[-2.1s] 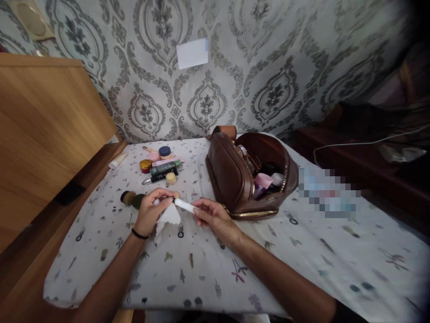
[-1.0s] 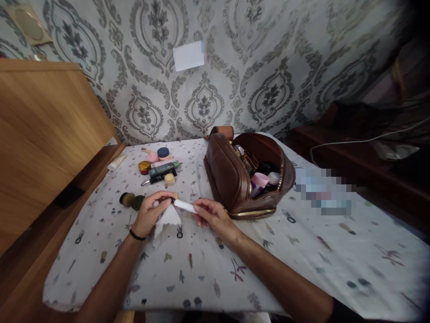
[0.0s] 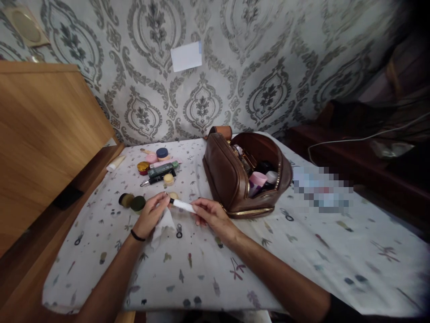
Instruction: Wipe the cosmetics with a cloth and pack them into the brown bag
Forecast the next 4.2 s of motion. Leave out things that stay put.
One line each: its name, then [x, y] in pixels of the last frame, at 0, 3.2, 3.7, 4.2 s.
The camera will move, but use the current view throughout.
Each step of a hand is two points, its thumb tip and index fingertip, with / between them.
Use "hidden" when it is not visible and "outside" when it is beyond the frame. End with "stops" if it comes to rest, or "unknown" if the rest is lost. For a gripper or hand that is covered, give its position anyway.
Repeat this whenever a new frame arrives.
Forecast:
white tube with black cap: [182, 205] [184, 205] [182, 208] [248, 208]
white cloth: [163, 223] hidden [183, 235] [210, 231]
right hand: [191, 205]/[190, 209] [193, 204]/[190, 202] [190, 216]/[186, 206] [292, 216]/[282, 208]

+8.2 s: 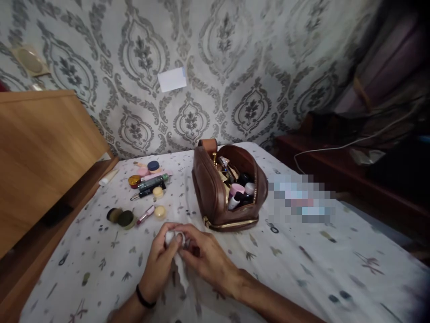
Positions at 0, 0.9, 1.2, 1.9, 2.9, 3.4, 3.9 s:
white cloth: [174, 240] [111, 233] [113, 239] hidden [110, 242] [111, 233] [108, 236]
small jar with black lid: [114, 215] [114, 215] [114, 215] [115, 214] [114, 214] [118, 208] [120, 209]
left hand: [181, 232]/[182, 228] [105, 209]/[98, 214] [110, 211]/[108, 211] [132, 218]/[125, 213] [118, 210]/[118, 212] [119, 211]/[119, 204] [106, 214]/[108, 211]
right hand: [183, 251]/[171, 233] [168, 227]/[167, 222] [168, 227]/[166, 224] [170, 231]/[166, 230] stops

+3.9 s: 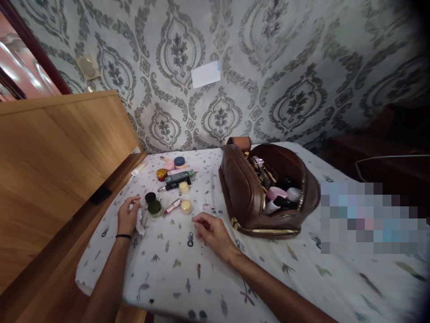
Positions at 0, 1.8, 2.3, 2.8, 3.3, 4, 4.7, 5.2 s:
white cloth: [140, 221] [194, 226] [188, 212] [199, 242] [192, 209] [195, 216] stops
small jar with black lid: [150, 198] hidden [181, 226] [190, 225] [193, 220] [202, 215] stops
left hand: [139, 201]/[141, 198] [201, 225]/[202, 213] [187, 206]/[189, 205] [196, 208]/[199, 218] [190, 195]/[192, 202] [206, 218]/[204, 202] [205, 220]/[204, 196] [205, 219]/[201, 199]
right hand: [196, 225]/[193, 225] [180, 238]/[180, 216] [191, 244]/[189, 225] [208, 222]/[192, 220] [206, 221]/[202, 217] [210, 205]/[200, 214] [214, 204]/[207, 209] [208, 208]/[206, 207]

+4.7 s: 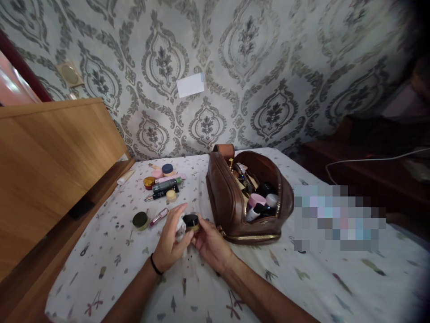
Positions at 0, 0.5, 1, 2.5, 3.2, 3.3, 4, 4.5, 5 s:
left hand: [190, 230]/[188, 206] [190, 229]/[186, 208] [185, 224]/[191, 208] [226, 199]/[231, 191] [226, 205]/[227, 196] [226, 203]/[226, 196] [224, 200]/[226, 200] [223, 201]/[231, 201] [225, 200]/[226, 197]
right hand: [198, 214]/[192, 218] [191, 218]/[191, 216] [199, 211]/[193, 216] [197, 246]/[192, 251] [199, 245]/[192, 249] [200, 245]/[193, 249] [196, 246]/[193, 250] [193, 247]/[192, 251] [190, 249]/[191, 252]

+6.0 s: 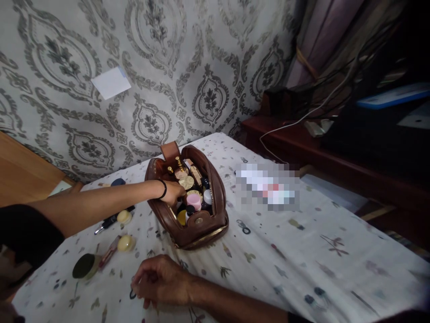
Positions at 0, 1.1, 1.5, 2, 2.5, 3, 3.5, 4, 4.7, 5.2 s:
white cloth: hidden hidden [143, 190] [74, 231] [77, 233] [80, 236] [129, 275] [131, 268] [94, 244] [97, 248]
green bottle: [115, 209] [115, 209] [115, 209] [115, 209] [122, 204] [107, 200] [138, 245] [134, 247] [128, 262] [131, 265]
right hand: [120, 303]/[135, 291] [132, 295]/[135, 293] [129, 296]/[134, 292] [120, 297]/[132, 291] [119, 303]/[132, 293] [123, 299]/[133, 293] [142, 250]/[130, 251] [140, 254]/[130, 256] [120, 288]/[137, 254] [131, 260]/[135, 264]

